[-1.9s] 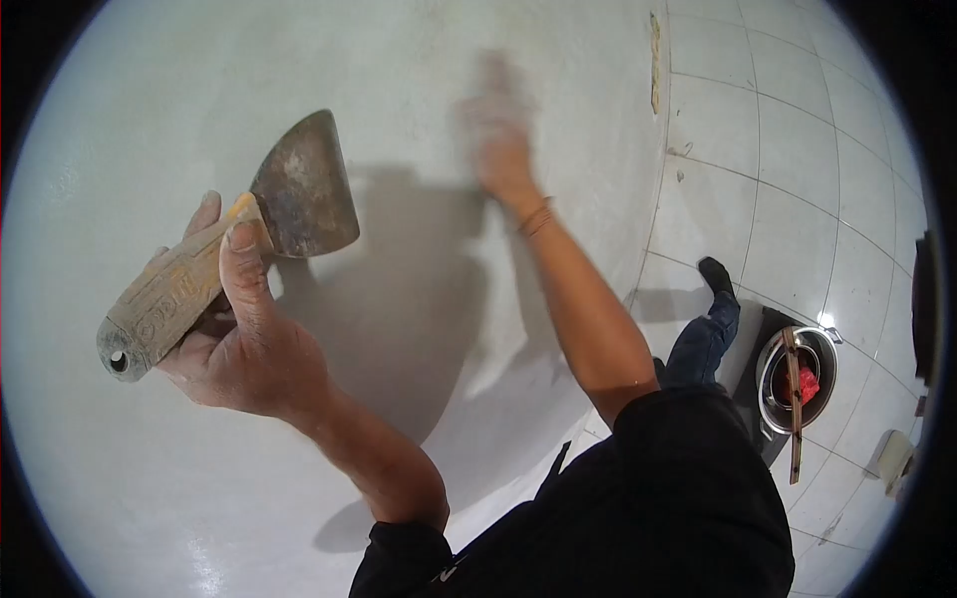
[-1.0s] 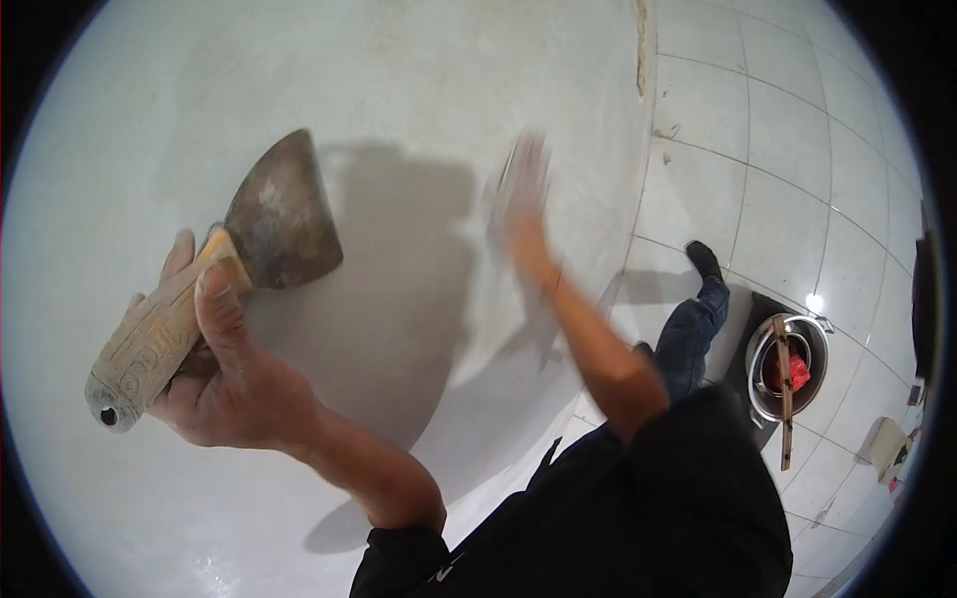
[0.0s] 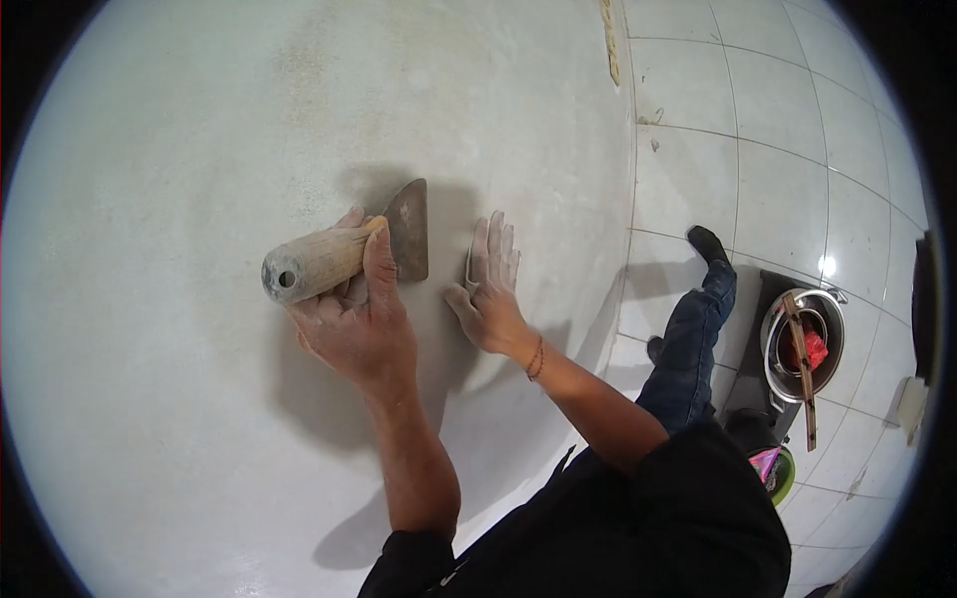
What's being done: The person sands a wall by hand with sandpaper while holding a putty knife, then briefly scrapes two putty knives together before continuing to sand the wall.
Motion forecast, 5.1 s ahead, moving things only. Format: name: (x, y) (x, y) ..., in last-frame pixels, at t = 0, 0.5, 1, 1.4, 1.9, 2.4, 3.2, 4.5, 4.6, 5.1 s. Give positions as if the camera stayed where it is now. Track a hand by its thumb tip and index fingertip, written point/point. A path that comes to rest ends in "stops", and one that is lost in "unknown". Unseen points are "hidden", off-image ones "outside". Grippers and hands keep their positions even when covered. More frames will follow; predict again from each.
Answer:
putty knife with dusty yellow handle: (359, 242) (355, 238) (350, 249) (357, 248) (295, 296) (211, 371) (158, 461) (186, 474) (194, 479) (202, 497)
folded piece of sandpaper: (487, 262) (495, 209) (491, 190) (492, 187) (451, 308) (415, 191) (326, 348) (468, 338) (387, 362) (403, 374)
left hand: (382, 225)/(327, 229) (375, 219)/(331, 225) (369, 231)/(327, 237) (381, 231)/(335, 240) (308, 280)/(253, 296) (214, 366)/(175, 392) (142, 470)/(133, 485) (174, 499)/(150, 499) (181, 498)/(157, 501) (194, 515)/(170, 510)
right hand: (443, 287)/(484, 222) (449, 238)/(489, 173) (435, 243)/(485, 153) (439, 219)/(482, 149) (409, 342)/(436, 265) (373, 287)/(365, 242) (312, 442)/(277, 339) (436, 357)/(460, 306) (381, 391)/(384, 338) (392, 396)/(380, 360)

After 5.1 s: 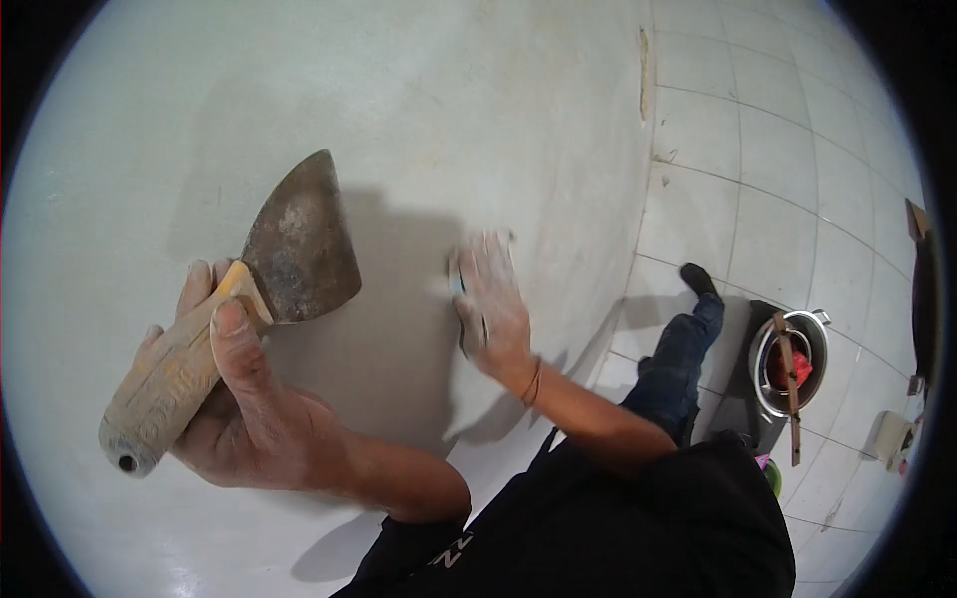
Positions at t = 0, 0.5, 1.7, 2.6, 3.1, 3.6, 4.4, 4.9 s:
putty knife with dusty yellow handle: (236, 296) (260, 303) (294, 311) (326, 282) (346, 268) (371, 251) (308, 272) (305, 285)
folded piece of sandpaper: (480, 269) (486, 223) (491, 263) (497, 273) (503, 261) (510, 231) (473, 219) (493, 254)
left hand: (219, 301)/(159, 325) (257, 314)/(191, 316) (289, 326)/(197, 322) (339, 269)/(275, 274) (371, 247)/(319, 251) (388, 235)/(342, 243) (312, 257)/(261, 268) (317, 281)/(264, 278)
right hand: (458, 296)/(464, 248) (464, 241)/(472, 193) (467, 279)/(471, 235) (469, 284)/(478, 237) (478, 272)/(483, 227) (480, 250)/(489, 202) (452, 245)/(449, 199) (468, 276)/(463, 232)

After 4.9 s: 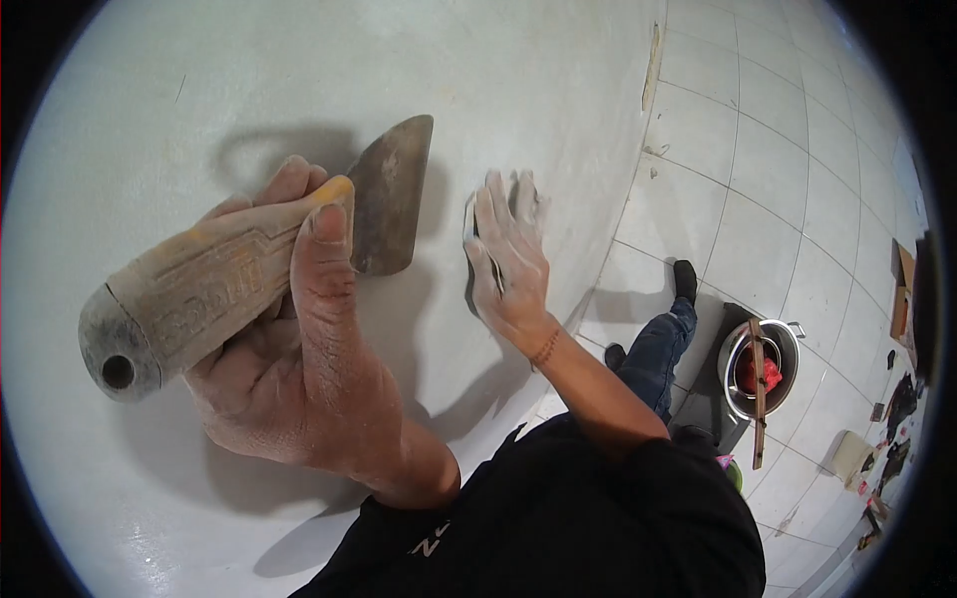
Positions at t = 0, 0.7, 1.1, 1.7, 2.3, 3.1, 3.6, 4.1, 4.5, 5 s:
putty knife with dusty yellow handle: (292, 232) (331, 183) (357, 169) (325, 220) (299, 140) outside outside hidden hidden hidden
folded piece of sandpaper: (499, 221) (535, 167) (513, 233) (530, 60) (489, 144) outside outside outside outside hidden
left hand: (314, 225)/(231, 220) (374, 157)/(282, 160) (402, 120)/(311, 135) (360, 192)/(290, 203) (327, 119)/(263, 133) outside/(144, 16) unknown
right hand: (468, 243)/(469, 192) (504, 189)/(507, 142) (492, 245)/(502, 197) (500, 112)/(494, 68) (456, 180)/(472, 106) (400, 10)/outside outside outside (274, 28)/outside unknown

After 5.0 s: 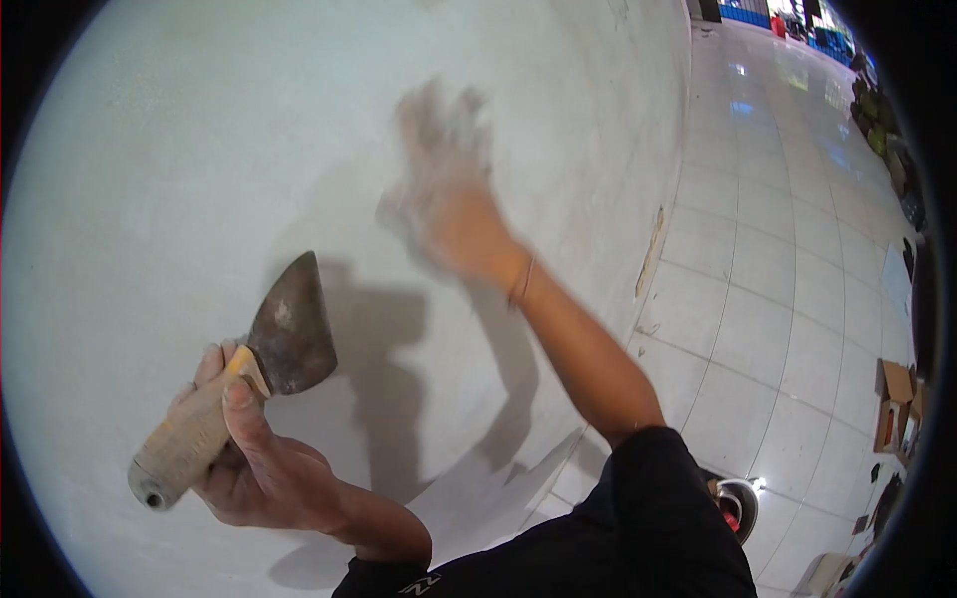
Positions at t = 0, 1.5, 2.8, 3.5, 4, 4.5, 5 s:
putty knife with dusty yellow handle: (239, 377) (298, 197) (224, 86) (184, 316) (469, 425) (597, 406) (553, 393)
folded piece of sandpaper: (453, 138) (510, 158) outside (463, 168) (652, 361) (744, 319) (634, 371)
left hand: (226, 382)/(188, 383) (275, 181)/(224, 208) (199, 77)/(172, 116) (143, 333)/(141, 348) (475, 426)/(449, 415) (611, 415)/(612, 377) (564, 395)/(549, 378)
right hand: (376, 210)/(412, 103) (427, 246)/(475, 141) (376, 26)/outside (432, 229)/(410, 170) (656, 367)/(644, 348) (762, 302)/(752, 296) (655, 341)/(638, 343)

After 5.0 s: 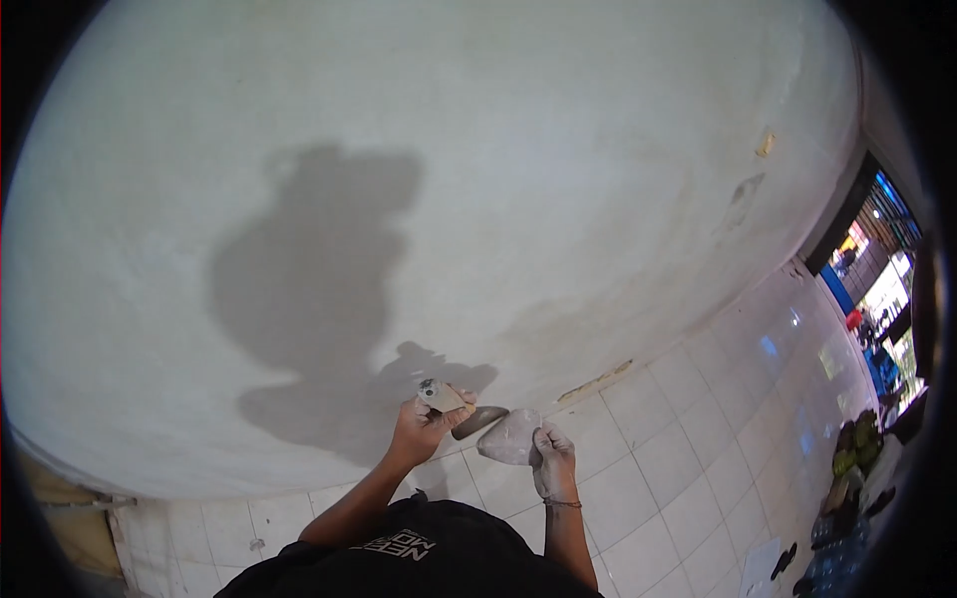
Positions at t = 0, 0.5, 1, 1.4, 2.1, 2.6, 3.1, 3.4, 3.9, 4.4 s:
putty knife with dusty yellow handle: (461, 407) (457, 412) (445, 401) (351, 400) (285, 392) (107, 145) (177, 26) (160, 46) (154, 53) (141, 65)
folded piece of sandpaper: (511, 438) (530, 432) (556, 438) (528, 408) (514, 340) (374, 82) (384, 79) (386, 56) (355, 22) outside
left hand: (466, 412)/(465, 397) (463, 418)/(462, 408) (449, 411)/(448, 393) (356, 408)/(352, 397) (296, 396)/(282, 380) (89, 139)/(99, 104) (178, 6)/(168, 0) (148, 13)/(142, 11) (152, 33)/(137, 27) (128, 50)/(122, 45)
right hand: (538, 432)/(528, 425) (559, 423)/(550, 412) (578, 435)/(572, 418) (538, 418)/(541, 394) (510, 368)/(507, 345) (336, 125)/(368, 58) (325, 126)/(377, 50) (331, 100)/(386, 26) (290, 87)/outside outside

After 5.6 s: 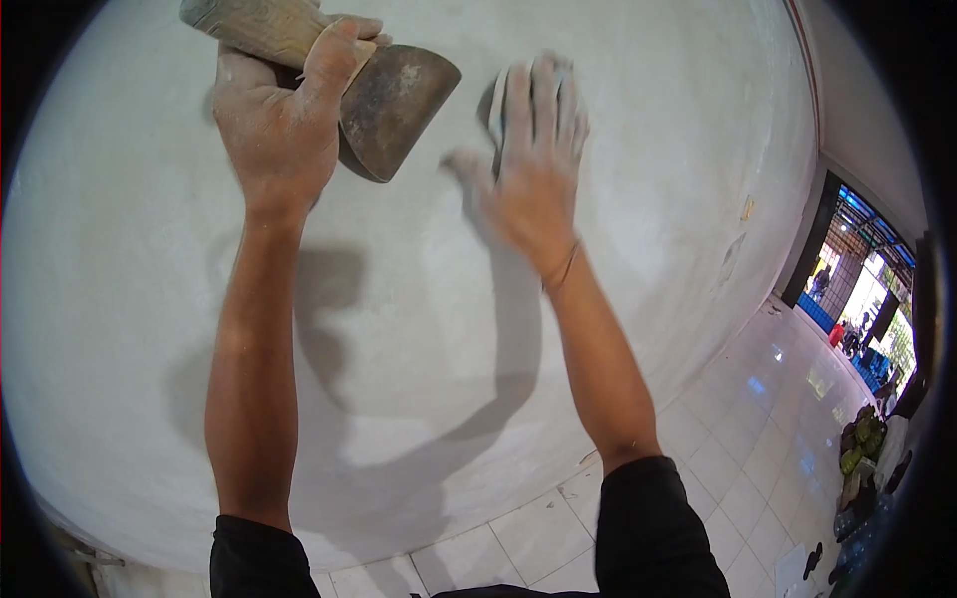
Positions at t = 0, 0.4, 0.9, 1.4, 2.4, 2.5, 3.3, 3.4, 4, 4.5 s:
putty knife with dusty yellow handle: (332, 63) (317, 65) (324, 67) (345, 64) (338, 63) (333, 63) (346, 69) (345, 70) (370, 81) (324, 57)
folded piece of sandpaper: (535, 108) (539, 123) (556, 80) (542, 108) (547, 67) (539, 85) (576, 78) (565, 104) (554, 79) (518, 59)
left hand: (340, 27)/(301, 12) (330, 39)/(292, 19) (335, 36)/(297, 22) (362, 28)/(331, 17) (360, 22)/(350, 21) (355, 20)/(345, 20) (358, 27)/(329, 20) (351, 26)/(328, 19) (362, 11)/(355, 38) outside/(340, 8)
right hand: (443, 160)/(526, 71) (455, 149)/(532, 74) (473, 106)/(550, 45) (457, 149)/(534, 72) (465, 88)/(539, 31) (465, 104)/(537, 49) (502, 95)/(572, 50) (498, 107)/(570, 63) (490, 82)/(554, 47) (461, 92)/(495, 31)

